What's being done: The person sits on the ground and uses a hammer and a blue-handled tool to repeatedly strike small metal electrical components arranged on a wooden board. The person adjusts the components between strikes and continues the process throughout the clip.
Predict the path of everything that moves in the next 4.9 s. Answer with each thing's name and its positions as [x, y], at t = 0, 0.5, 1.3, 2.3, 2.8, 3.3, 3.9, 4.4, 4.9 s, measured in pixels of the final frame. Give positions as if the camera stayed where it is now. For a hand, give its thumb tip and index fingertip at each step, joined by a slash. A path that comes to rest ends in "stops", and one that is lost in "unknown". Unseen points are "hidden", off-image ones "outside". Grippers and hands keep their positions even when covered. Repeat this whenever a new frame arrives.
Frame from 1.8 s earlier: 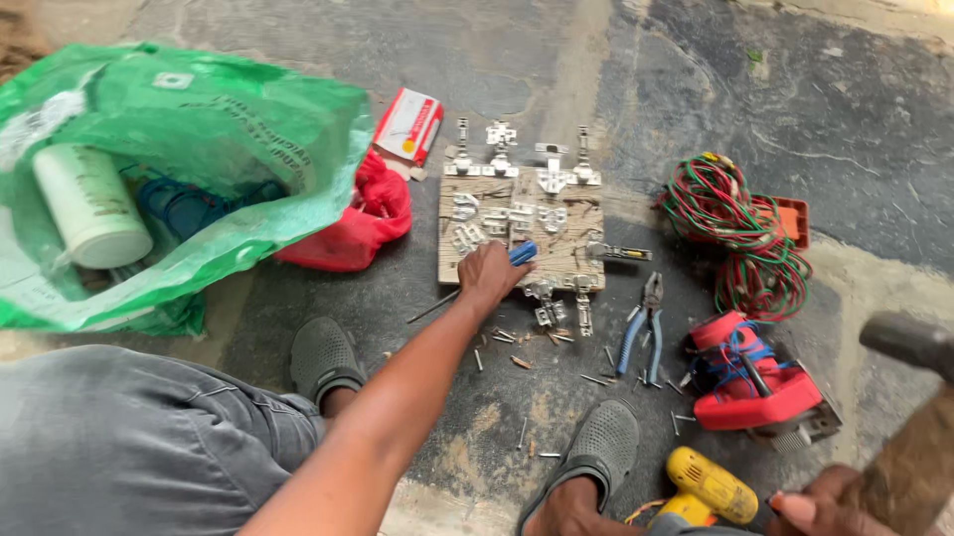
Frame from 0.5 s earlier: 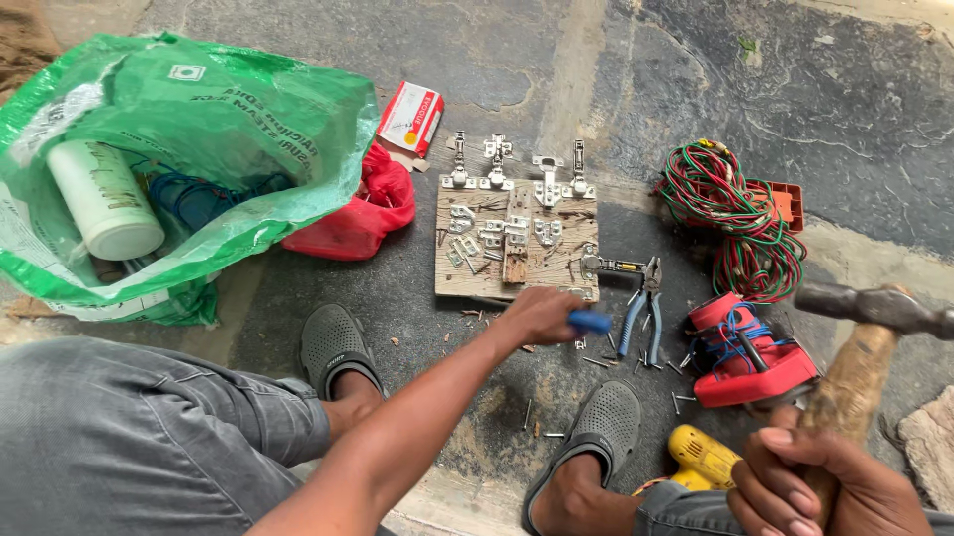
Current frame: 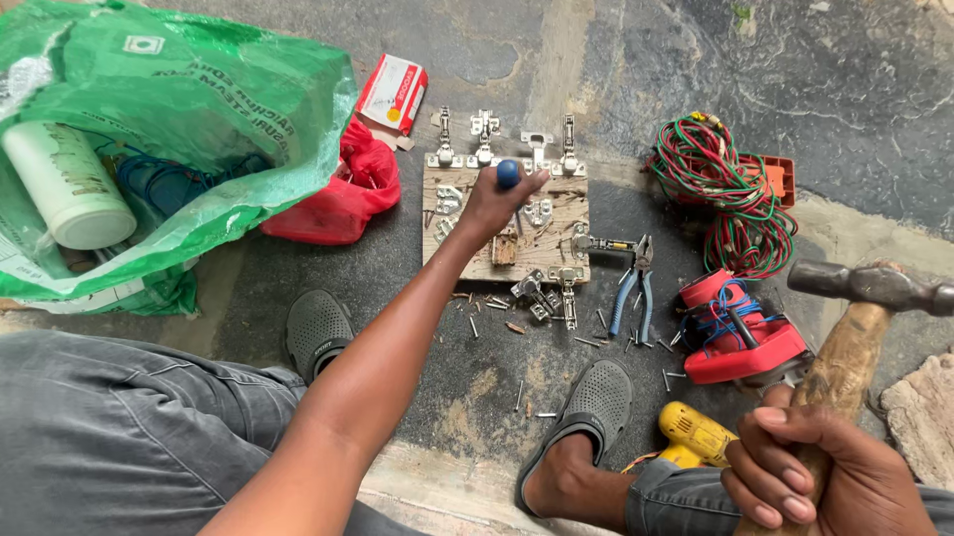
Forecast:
blue-handled screwdriver: [510, 188] [513, 190] [537, 194] [505, 172] [539, 177] [542, 178] [549, 188] stops
wooden-handled hammer: [838, 380] [826, 370] [757, 352] [760, 271] [717, 269] [712, 259] [711, 243] [711, 243] [670, 188]
left hand: [547, 175]/[523, 196] [539, 188]/[528, 203] [559, 203]/[536, 209] [534, 168]/[522, 178] [564, 187]/[540, 194] [566, 189]/[541, 194] [570, 198]/[547, 202] [567, 197]/[542, 201] [569, 206]/[549, 205]
right hand: [781, 413]/[802, 447] [770, 408]/[782, 424] [697, 395]/[709, 392] [712, 301]/[729, 320] [678, 301]/[695, 325] [672, 290]/[681, 304] [670, 279]/[678, 286] [670, 278]/[678, 283] [592, 244]/[615, 237]

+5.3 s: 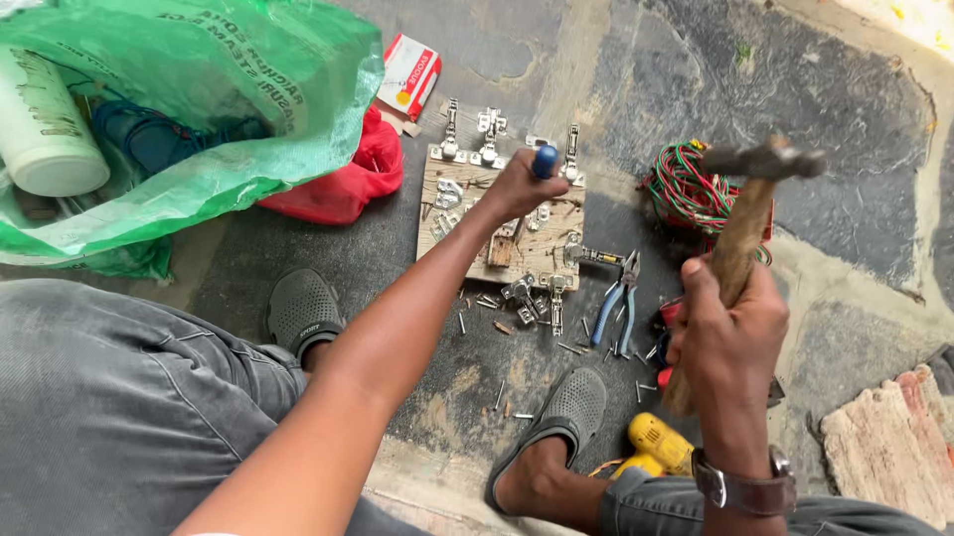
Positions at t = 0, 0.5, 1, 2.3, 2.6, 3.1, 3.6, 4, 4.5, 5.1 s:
blue-handled screwdriver: [541, 171] [559, 198] [538, 175] [542, 184] [555, 197] [458, 173] [497, 180] [535, 196] [504, 149] [518, 166]
wooden-handled hammer: [736, 246] [607, 233] [713, 234] [758, 223] [768, 239] [737, 277] [746, 272] [778, 264] [690, 219] [724, 259]
left hand: [566, 189]/[543, 193] [573, 221]/[559, 218] [560, 192]/[539, 196] [559, 198]/[536, 201] [572, 213]/[551, 210] [453, 129]/[453, 139] [523, 175]/[507, 187] [556, 206]/[533, 213] [534, 145]/[528, 151] [543, 172]/[525, 178]
right hand: [695, 267]/[701, 280] [616, 251]/[638, 253] [676, 258]/[696, 264] [695, 243]/[715, 248] [691, 243]/[702, 254] [688, 288]/[697, 299] [693, 293]/[695, 298] [714, 285]/[726, 295] [650, 279]/[669, 273] [674, 284]/[683, 286]

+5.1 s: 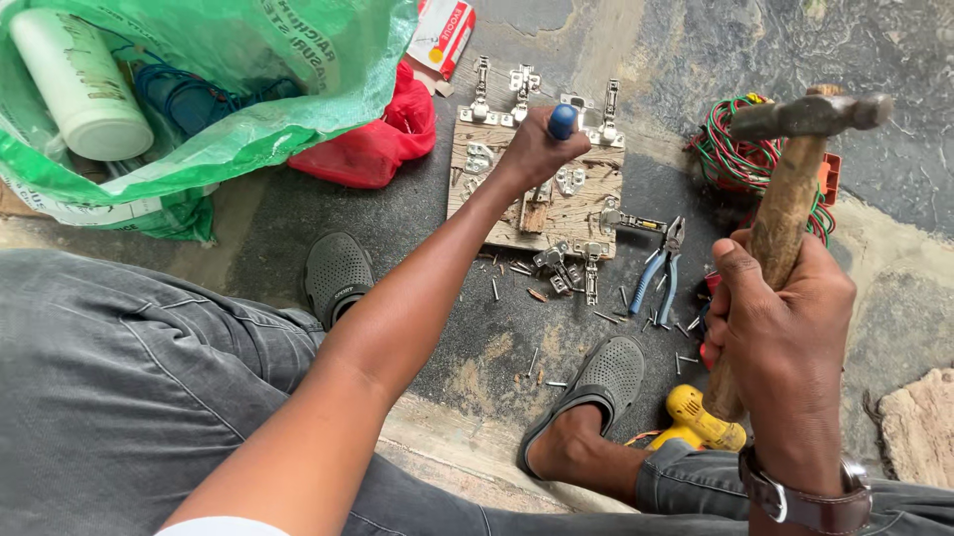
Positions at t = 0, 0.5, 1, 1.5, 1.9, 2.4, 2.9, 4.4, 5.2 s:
blue-handled screwdriver: [559, 131] [570, 141] [536, 108] [507, 136] [467, 142] [537, 190] outside [620, 288] [618, 275]
wooden-handled hammer: [781, 216] [799, 188] [691, 183] [746, 212] [788, 216] [838, 243] outside hidden hidden
left hand: [585, 138]/[566, 144] [595, 154]/[572, 161] [564, 116]/[549, 127] [536, 126]/[515, 132] [484, 125]/[482, 130] [567, 189]/[545, 202] outside [647, 306]/[646, 314] [638, 297]/[623, 291]
right hand: [723, 244]/[733, 247] [729, 225]/[748, 229] [656, 237]/[669, 241] [689, 246]/[699, 247] [727, 250]/[734, 249] [770, 267]/[775, 269] outside/[928, 369] [866, 437]/[858, 418] [853, 400]/[842, 390]

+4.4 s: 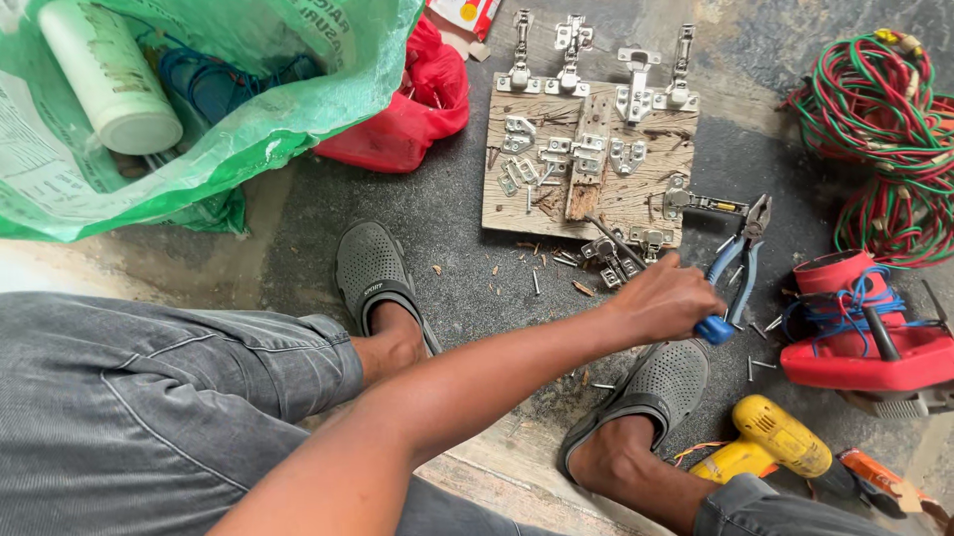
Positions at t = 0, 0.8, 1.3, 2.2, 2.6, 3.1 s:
blue-handled screwdriver: [674, 292] [675, 272] [696, 228] [686, 228] [675, 218] [666, 223]
wooden-handled hammer: hidden hidden hidden [868, 377] [883, 341] [769, 319]
left hand: [706, 314]/[704, 323] [698, 298]/[680, 291] [721, 236]/[728, 232] [707, 234]/[718, 234] [699, 228]/[704, 226] [686, 225]/[684, 236]
right hand: outside outside [885, 360]/[874, 351] [924, 309]/[889, 320] [870, 301]/[850, 309] [761, 298]/[766, 304]

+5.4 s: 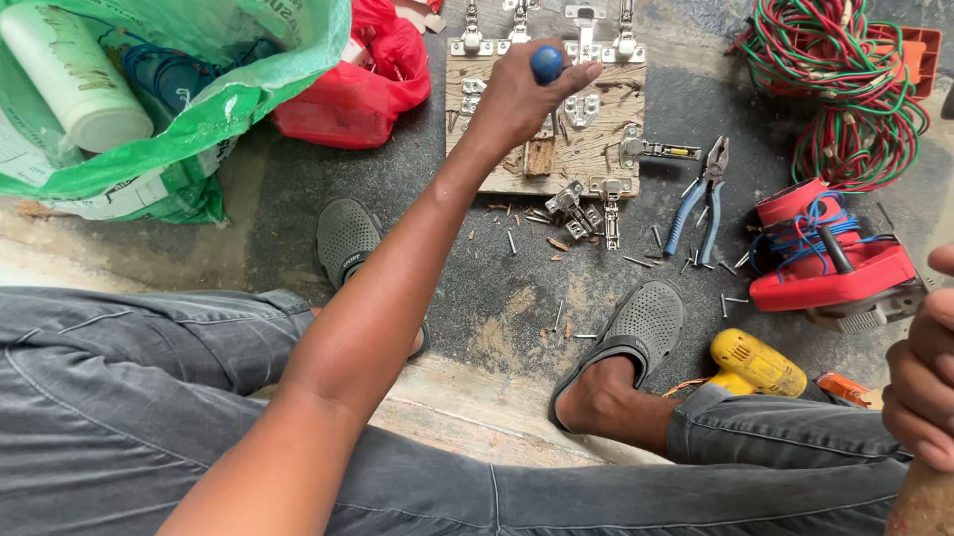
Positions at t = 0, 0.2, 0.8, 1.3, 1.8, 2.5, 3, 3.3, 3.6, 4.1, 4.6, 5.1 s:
blue-handled screwdriver: [550, 76] [566, 83] [666, 126] [523, 88] [521, 105] [529, 85] [552, 184] [527, 109] [524, 119] [498, 109] [515, 103] [546, 114]
wooden-handled hammer: [927, 499] [931, 497] [946, 492] [950, 463] outside [951, 435] [936, 449] [944, 450] [953, 451] [942, 424] [915, 306] [739, 135]
left hand: [603, 70]/[565, 91] [613, 85]/[571, 90] [704, 135]/[680, 117] [559, 65]/[542, 81] [554, 84]/[538, 101] [570, 78]/[541, 95] [586, 161]/[570, 173] [565, 90]/[549, 118] [556, 91]/[544, 113] [532, 79]/[513, 104] [538, 110]/[521, 88] [561, 129]/[555, 95]

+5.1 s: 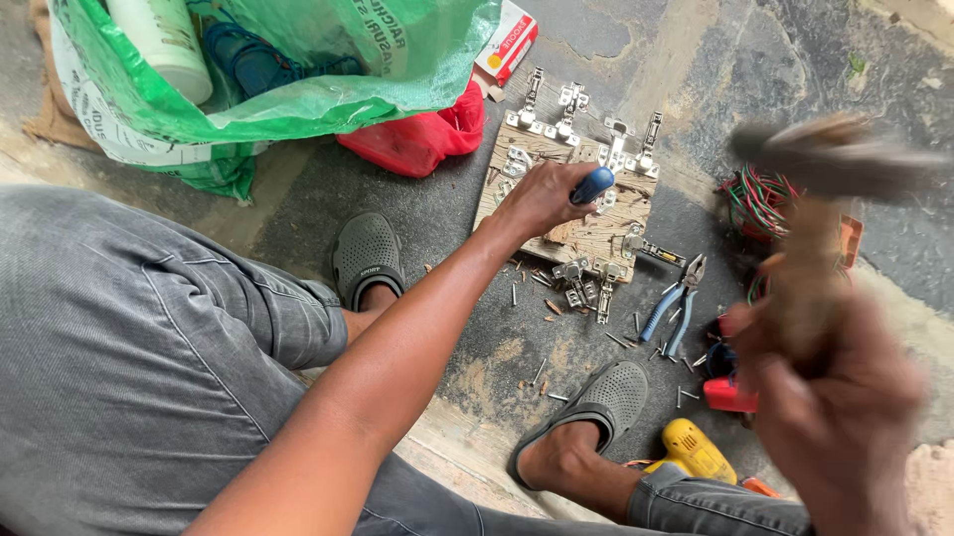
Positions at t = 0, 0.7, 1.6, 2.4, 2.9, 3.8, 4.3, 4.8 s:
blue-handled screwdriver: [586, 191] [563, 186] [569, 178] [573, 178] [510, 170] [659, 275] [667, 288] [663, 263]
wooden-handled hammer: [808, 275] [633, 211] [740, 176] [622, 204] [816, 202] outside [933, 415] [933, 400]
left hand: [596, 208]/[598, 177] [580, 199]/[578, 181] [582, 194]/[577, 176] [581, 193]/[578, 176] [528, 161]/[518, 160] [688, 291]/[684, 287] [687, 290]/[686, 296] [697, 266]/[689, 275]
right hand: [750, 321]/[774, 309] [636, 240]/[658, 231] [704, 219]/[725, 225] [625, 232]/[646, 214] [765, 237]/[775, 242] [945, 428]/[929, 407] [914, 417]/[896, 397] [901, 406]/[890, 389]

